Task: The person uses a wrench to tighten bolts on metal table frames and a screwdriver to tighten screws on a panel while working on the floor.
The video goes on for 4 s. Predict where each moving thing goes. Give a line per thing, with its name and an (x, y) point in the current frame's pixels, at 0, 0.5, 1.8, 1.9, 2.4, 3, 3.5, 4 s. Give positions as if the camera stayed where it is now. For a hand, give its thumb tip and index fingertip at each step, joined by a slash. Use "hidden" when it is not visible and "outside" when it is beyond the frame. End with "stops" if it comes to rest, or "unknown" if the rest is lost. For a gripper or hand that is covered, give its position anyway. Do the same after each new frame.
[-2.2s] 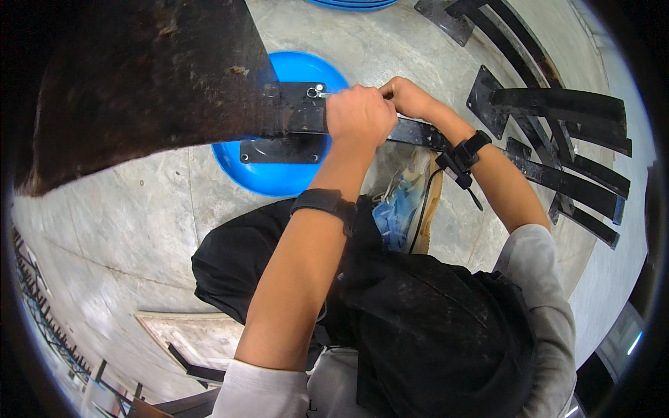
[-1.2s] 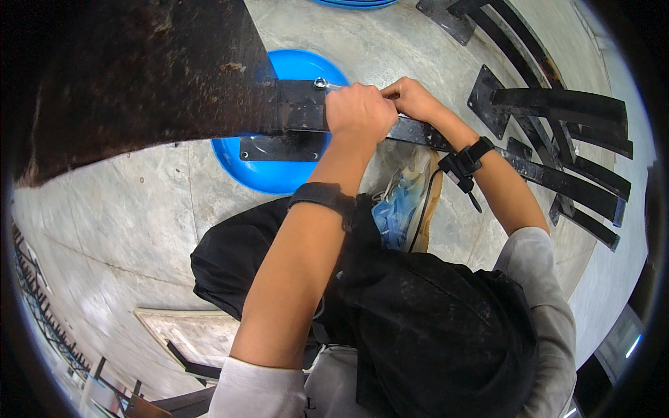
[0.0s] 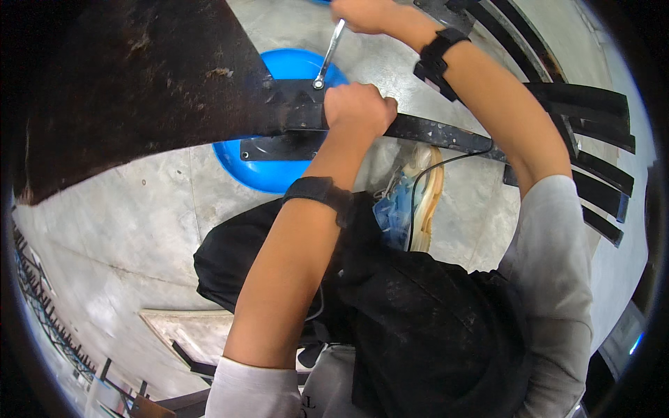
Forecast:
silver combination wrench: (331, 50) (332, 37) (340, 84) (352, 65) (302, 51) (281, 71) (288, 90) (289, 53)
left hand: (392, 102)/(367, 108) (397, 104)/(367, 105) (396, 101)/(373, 108) (391, 101)/(369, 107) (387, 102)/(370, 110) (390, 97)/(383, 82) (390, 95)/(373, 77) (392, 101)/(373, 97)
right hand: (349, 25)/(349, 23) (366, 38)/(383, 42) (393, 96)/(396, 104) (387, 61)/(389, 69) (292, 13)/(304, 14) (255, 68)/(256, 71) (248, 100)/(247, 104) (266, 41)/(269, 50)

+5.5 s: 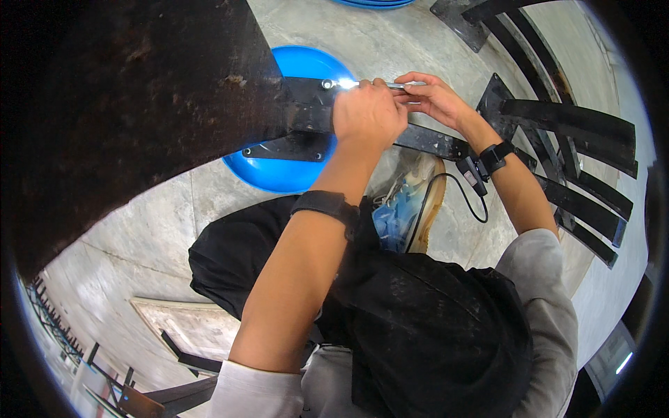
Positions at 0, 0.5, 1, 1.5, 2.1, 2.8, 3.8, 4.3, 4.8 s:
silver combination wrench: (376, 85) (347, 88) (374, 88) (374, 87) (369, 67) hidden (390, 156) (268, 212) (287, 206)
small metal fastener: hidden hidden hidden hidden hidden hidden (327, 221) (267, 257) (265, 248)
left hand: (394, 104)/(377, 99) (393, 105)/(377, 107) (396, 105)/(379, 107) (395, 107)/(378, 107) (395, 105)/(378, 108) (400, 105)/(387, 90) (343, 223)/(347, 180) (282, 243)/(291, 229) (274, 249)/(277, 228)
right hand: (408, 87)/(396, 84) (405, 97)/(393, 96) (409, 92)/(397, 90) (408, 89)/(398, 88) (400, 51)/(393, 56) (225, 32)/(239, 26) (493, 99)/(469, 95) (249, 227)/(270, 208) (311, 173)/(311, 172)

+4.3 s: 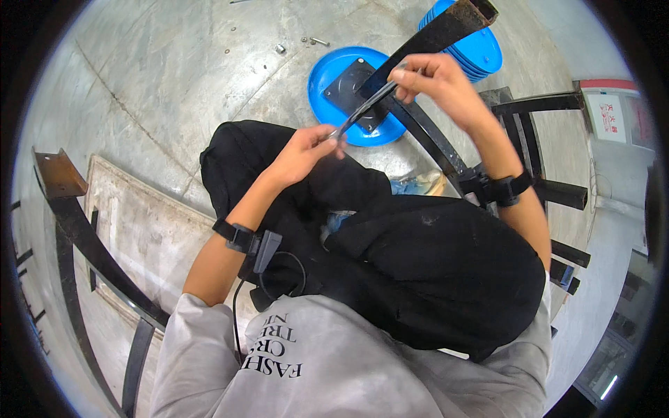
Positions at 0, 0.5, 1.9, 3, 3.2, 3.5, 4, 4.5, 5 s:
silver combination wrench: (373, 100) (372, 114) (366, 126) (372, 147) (388, 144) hidden hidden hidden hidden
small metal fastener: (334, 135) (323, 139) (349, 127) (202, 95) (197, 163) (232, 180) (245, 166) (258, 152) hidden
left hand: (338, 144)/(346, 142) (326, 146)/(335, 137) (345, 133)/(350, 120) (215, 104)/(217, 97) (208, 157)/(206, 151) (239, 177)/(237, 172) (259, 150)/(261, 144) (256, 160)/(254, 153) (263, 163)/(260, 158)
right hand: (398, 79)/(397, 88) (412, 97)/(404, 102) (361, 135)/(372, 138) (362, 157)/(376, 159) (381, 158)/(392, 163) (428, 159)/(426, 163) (429, 169)/(423, 169) (425, 166)/(428, 174) unknown

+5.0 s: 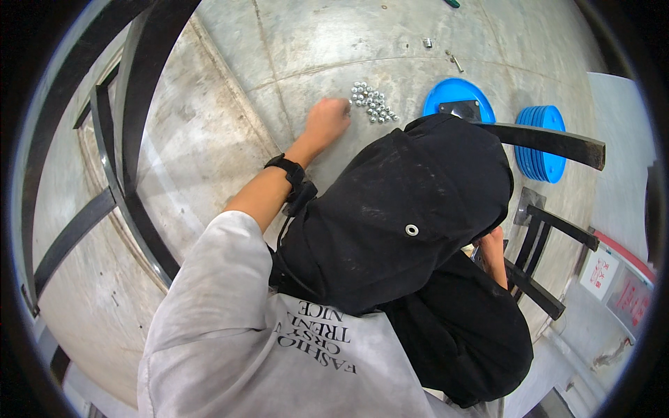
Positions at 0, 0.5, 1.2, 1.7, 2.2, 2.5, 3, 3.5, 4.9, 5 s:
silver combination wrench: hidden hidden (475, 225) (460, 217) (508, 129) (473, 124) (471, 123) (469, 122) (482, 128) (472, 129)
left hand: (344, 118)/(344, 112) (356, 117)/(356, 112) (334, 100)/(332, 89) (304, 83)/(308, 75) (430, 105)/(436, 100) (444, 116)/(453, 107) (440, 103)/(455, 90) (436, 97)/(450, 81) (429, 105)/(442, 86) (431, 104)/(441, 84)

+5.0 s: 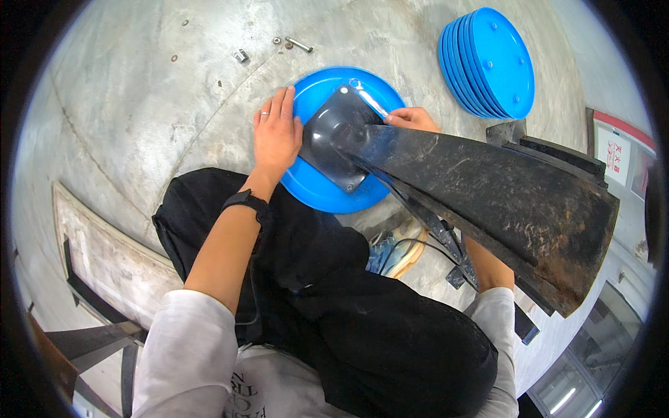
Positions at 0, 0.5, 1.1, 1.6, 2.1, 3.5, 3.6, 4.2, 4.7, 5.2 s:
silver combination wrench: (376, 106) (368, 111) (370, 74) (371, 100) (365, 111) (353, 56) (342, 54) (286, 102) (329, 126) (373, 57)
left hand: (297, 121)/(292, 89) (300, 117)/(294, 88) (298, 118)/(292, 88) (296, 118)/(290, 89) (297, 119)/(291, 89) (299, 118)/(292, 88) (300, 117)/(293, 89) (262, 100)/(260, 92) (317, 161)/(315, 167) (359, 114)/(353, 102)
right hand: (389, 118)/(388, 124) (380, 129)/(377, 136) (389, 71)/(395, 66) (383, 108)/(382, 110) (383, 130)/(377, 142) (366, 47)/(362, 29) (352, 48)/(341, 26) (331, 95)/(316, 89) (380, 95)/(373, 91) (356, 89)/(342, 89)

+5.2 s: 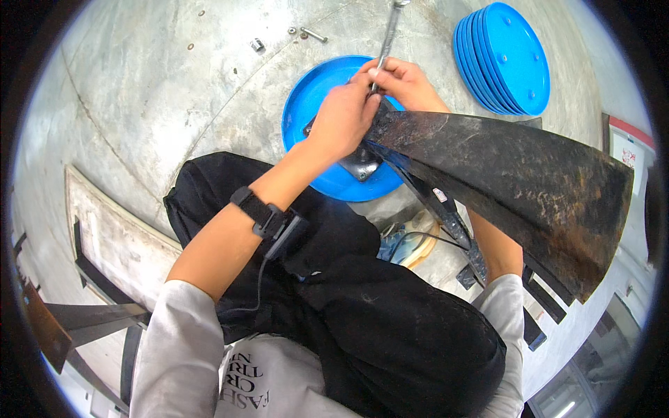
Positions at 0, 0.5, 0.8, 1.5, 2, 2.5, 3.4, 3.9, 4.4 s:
silver combination wrench: (386, 47) (380, 99) (383, 99) (398, 79) (336, 46) (309, 71) (306, 83) (389, 72) (397, 88)
left hand: (371, 103)/(366, 91) (317, 134)/(322, 113) (314, 122)/(319, 97) (359, 106)/(363, 80) (362, 108)/(361, 81) (361, 107)/(359, 91) (357, 111)/(352, 106) (339, 104)/(359, 82) (344, 105)/(359, 79)
right hand: (369, 78)/(355, 78) (399, 113)/(396, 128) (400, 123)/(399, 140) (426, 66)/(428, 72) (333, 39)/(332, 31) (332, 88)/(327, 83) (330, 86)/(333, 86) (421, 61)/(413, 58) (435, 94)/(425, 92)

